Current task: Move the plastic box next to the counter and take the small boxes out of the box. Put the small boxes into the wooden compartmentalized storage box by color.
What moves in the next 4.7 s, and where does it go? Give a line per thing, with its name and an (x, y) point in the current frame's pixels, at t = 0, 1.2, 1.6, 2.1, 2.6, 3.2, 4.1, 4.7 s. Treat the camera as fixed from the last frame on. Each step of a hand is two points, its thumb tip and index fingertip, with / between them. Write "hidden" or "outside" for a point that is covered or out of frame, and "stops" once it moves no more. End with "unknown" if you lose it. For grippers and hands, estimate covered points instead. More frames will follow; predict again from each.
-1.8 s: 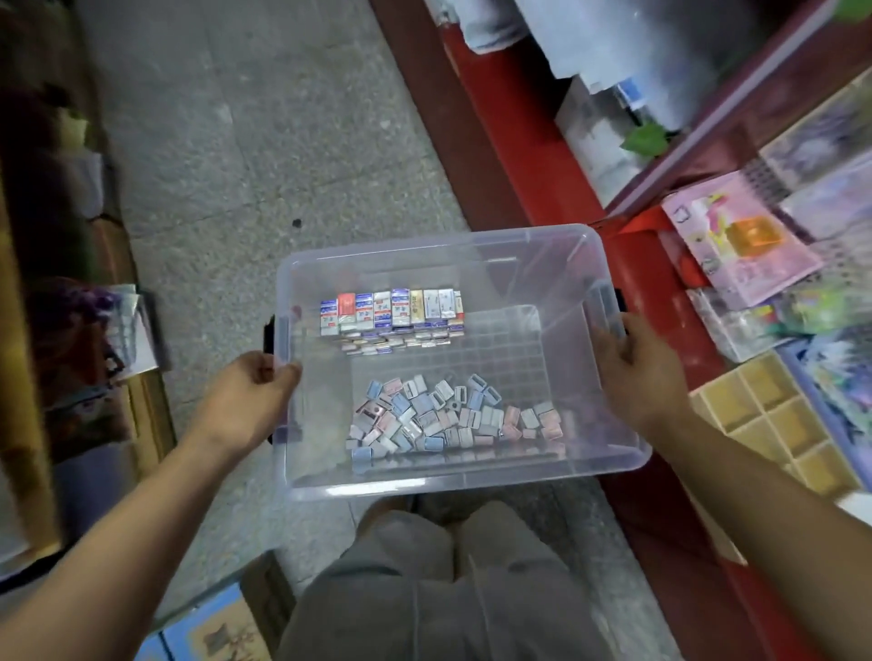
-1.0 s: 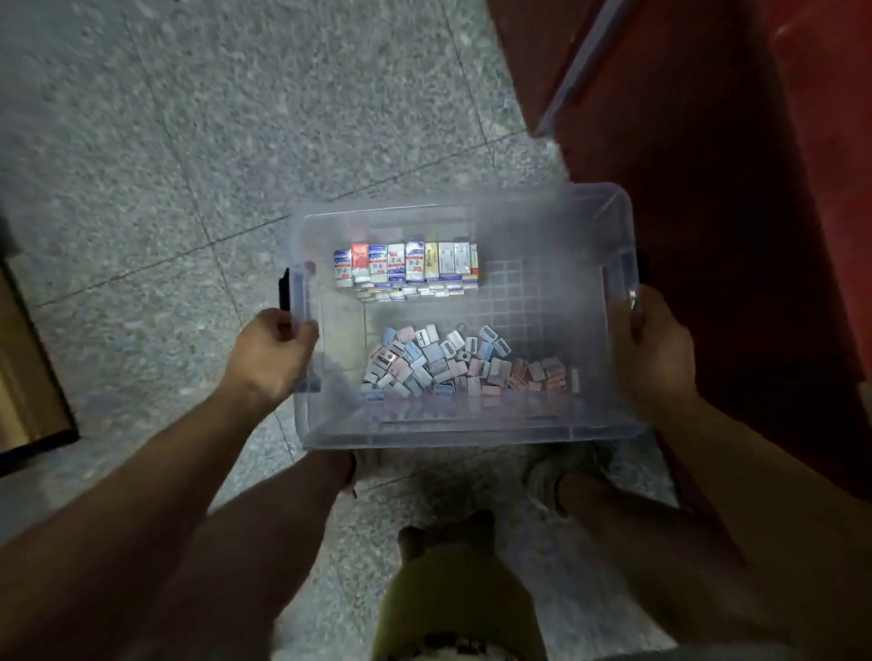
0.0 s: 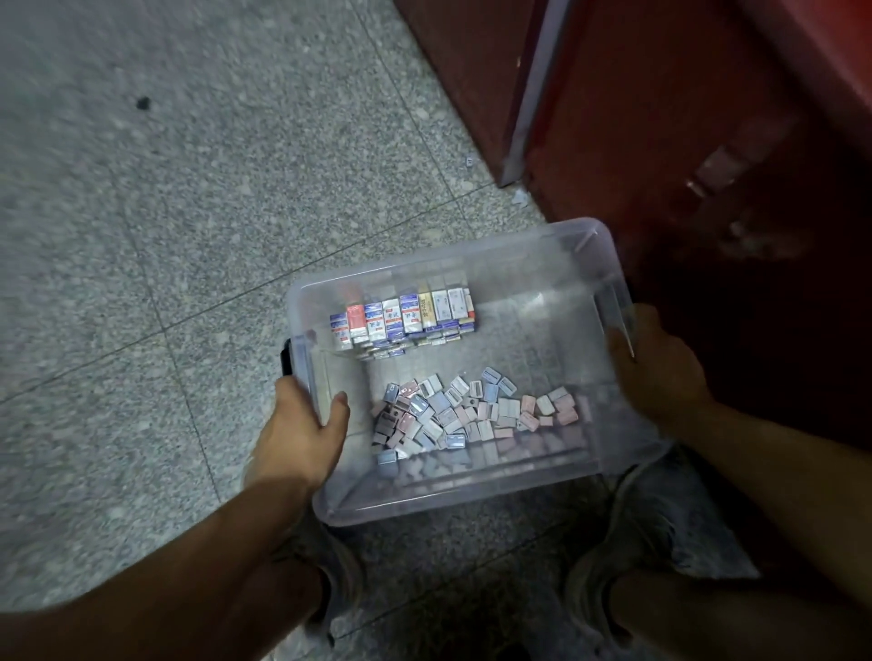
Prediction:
clear plastic storage box: (470, 368) (462, 367) (463, 368) (464, 369) (461, 373) (755, 313) stops
handful of small pastel sharpeners: hidden (459, 405) (460, 401) (470, 393) (458, 396) (864, 432) outside outside
left hand: (344, 391)/(310, 404) (479, 419)/(472, 381) (473, 420)/(466, 390) (471, 410)/(472, 392) (475, 419)/(474, 401) outside outside outside
right hand: (611, 325)/(631, 324) (606, 331)/(628, 320) (604, 329)/(623, 325) (605, 331)/(625, 325) (605, 331)/(625, 324) outside outside outside

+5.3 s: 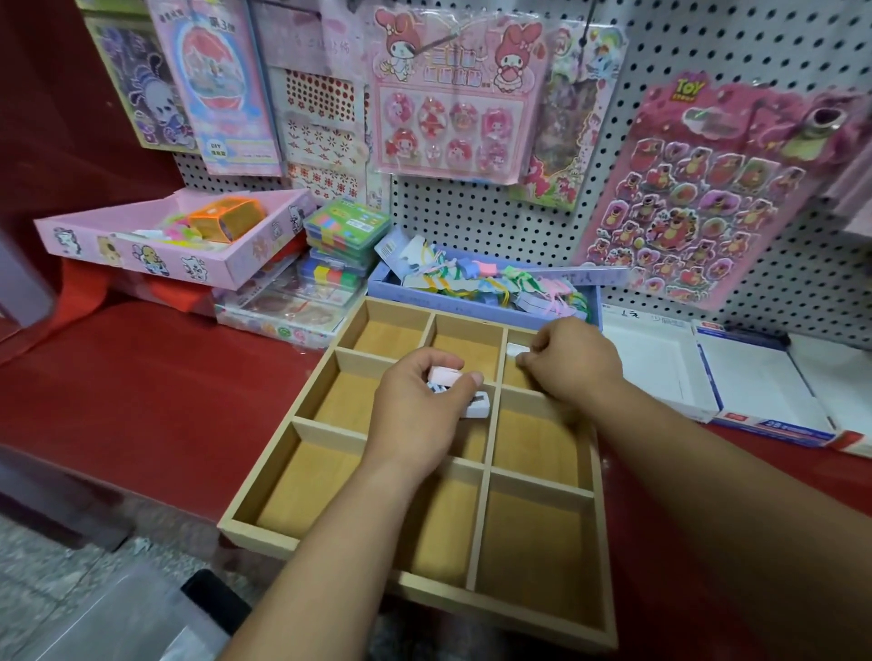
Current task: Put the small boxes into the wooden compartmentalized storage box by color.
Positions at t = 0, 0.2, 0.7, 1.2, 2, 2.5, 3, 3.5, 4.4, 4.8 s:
small pale sharpener: hidden hidden (475, 392) (528, 349) (514, 361) stops
small pink sharpener: hidden hidden hidden hidden (465, 375) (478, 372) (521, 374) (510, 374) stops
small white sharpener: hidden hidden hidden hidden hidden hidden hidden (460, 383) (474, 373) (531, 371)
left hand: (478, 367)/(464, 364) (481, 368)/(466, 363) (480, 363)/(466, 357) (480, 368)/(451, 353) (483, 381)/(460, 364) (479, 385)/(484, 341) (485, 384)/(475, 377) (489, 388)/(468, 373) (482, 369)/(464, 344) (491, 368)/(475, 379)
right hand: (520, 350)/(534, 357) (519, 351)/(524, 357) (465, 407)/(478, 379) (528, 355)/(513, 339) (516, 361)/(518, 364) (493, 341)/(497, 349) (514, 367)/(529, 376) (517, 359)/(512, 371) (481, 369)/(480, 370) (537, 359)/(542, 372)

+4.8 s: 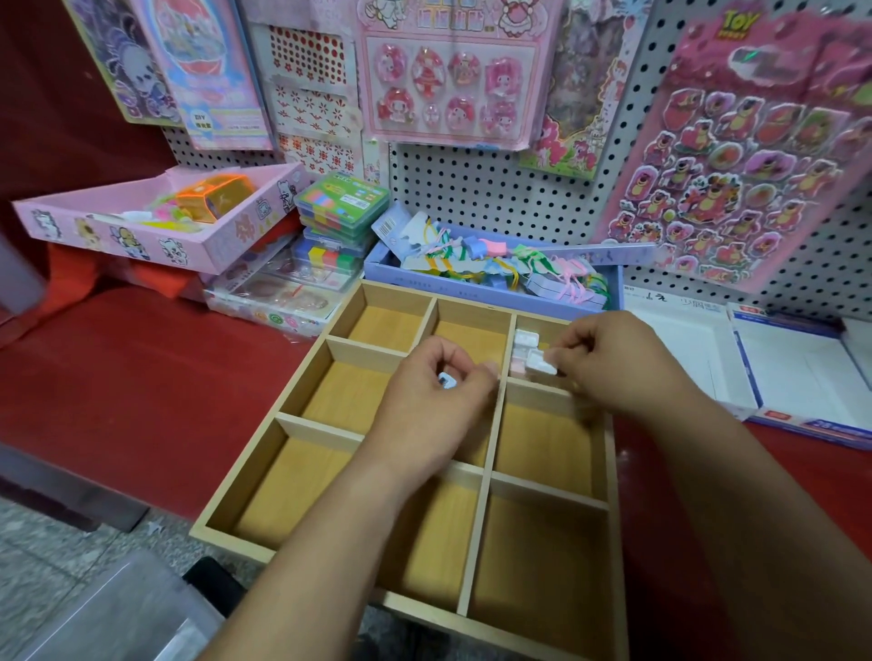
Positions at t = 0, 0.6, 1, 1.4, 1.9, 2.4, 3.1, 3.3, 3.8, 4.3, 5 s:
small white sharpener: (540, 363) (523, 374) stops
small blue sharpener: hidden (466, 376) (492, 361) (554, 344) (550, 343) hidden hidden hidden hidden hidden hidden
left hand: (492, 362)/(474, 374) (483, 389)/(482, 342) (482, 370)/(484, 326) (461, 376)/(449, 342) (454, 378)/(432, 333) (405, 392)/(391, 362) outside outside outside outside outside
right hand: (548, 350)/(553, 365) (522, 367)/(549, 378) (492, 378)/(495, 361) (564, 331)/(569, 337) (552, 345)/(564, 348) (519, 380)/(521, 383) outside outside/(187, 642) outside/(192, 624) outside/(194, 634) outside/(205, 645)

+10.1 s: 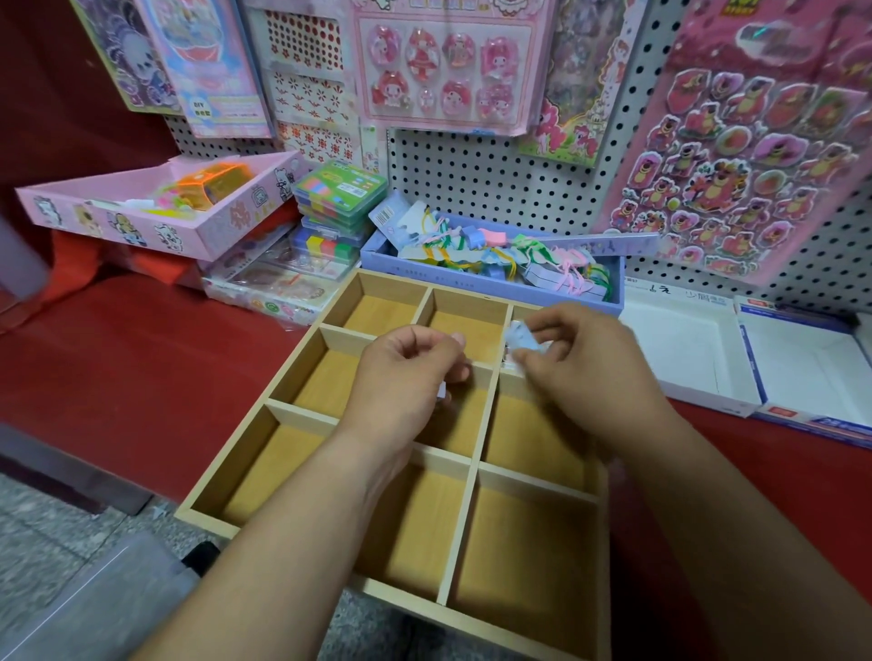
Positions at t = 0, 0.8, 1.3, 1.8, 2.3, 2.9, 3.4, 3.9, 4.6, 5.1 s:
handful of small pastel sharpeners: (443, 388) (460, 391) (451, 384) (444, 374) (458, 370) (438, 365) (449, 359) hidden hidden hidden
small blue sharpener: (522, 338) (537, 367) stops
small pale sharpener: hidden hidden hidden hidden (498, 366) (522, 333) stops
small white sharpener: hidden hidden hidden hidden hidden hidden (450, 358) (459, 359) (547, 331) (542, 338)
left hand: (463, 335)/(462, 350) (468, 357)/(474, 360) (492, 351)/(485, 362) (487, 366)/(490, 362) (505, 356)/(490, 346) (471, 390)/(479, 348) (480, 377)/(449, 346) (485, 380)/(445, 312) (451, 378)/(441, 349) (451, 372)/(462, 336)
right hand: (516, 350)/(518, 326) (546, 369)/(548, 375) (554, 370)/(552, 383) (539, 359)/(588, 396) (478, 387)/(484, 369) (530, 329)/(529, 337) (534, 325)/(535, 325) (467, 365)/(469, 357) (554, 331)/(555, 337) (539, 318)/(537, 314)

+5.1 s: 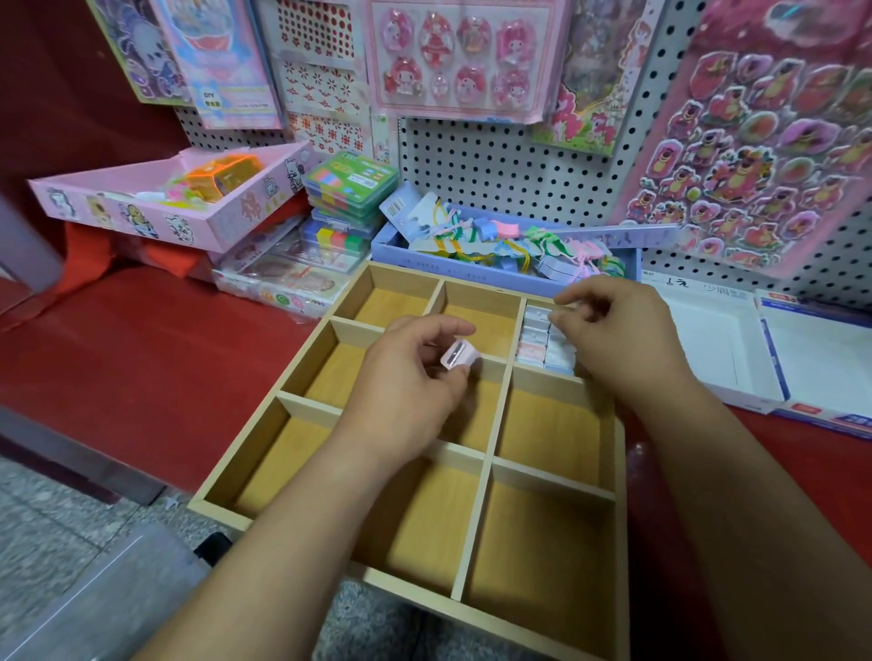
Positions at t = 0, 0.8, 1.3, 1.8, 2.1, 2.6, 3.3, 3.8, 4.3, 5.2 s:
small pink sharpener: (459, 356) (535, 332) (533, 340) hidden hidden hidden hidden hidden hidden hidden
left hand: (464, 365)/(476, 329) (445, 367)/(436, 328) (447, 371)/(433, 331) (427, 373)/(418, 336) (18, 521)/(23, 541) outside outside outside outside outside
right hand: (554, 311)/(552, 306) (549, 316)/(541, 326) (537, 339)/(546, 340) (486, 361)/(491, 375) outside (211, 652)/(232, 592) (214, 644)/(234, 574) (215, 642)/(232, 576) (217, 641)/(231, 577) outside

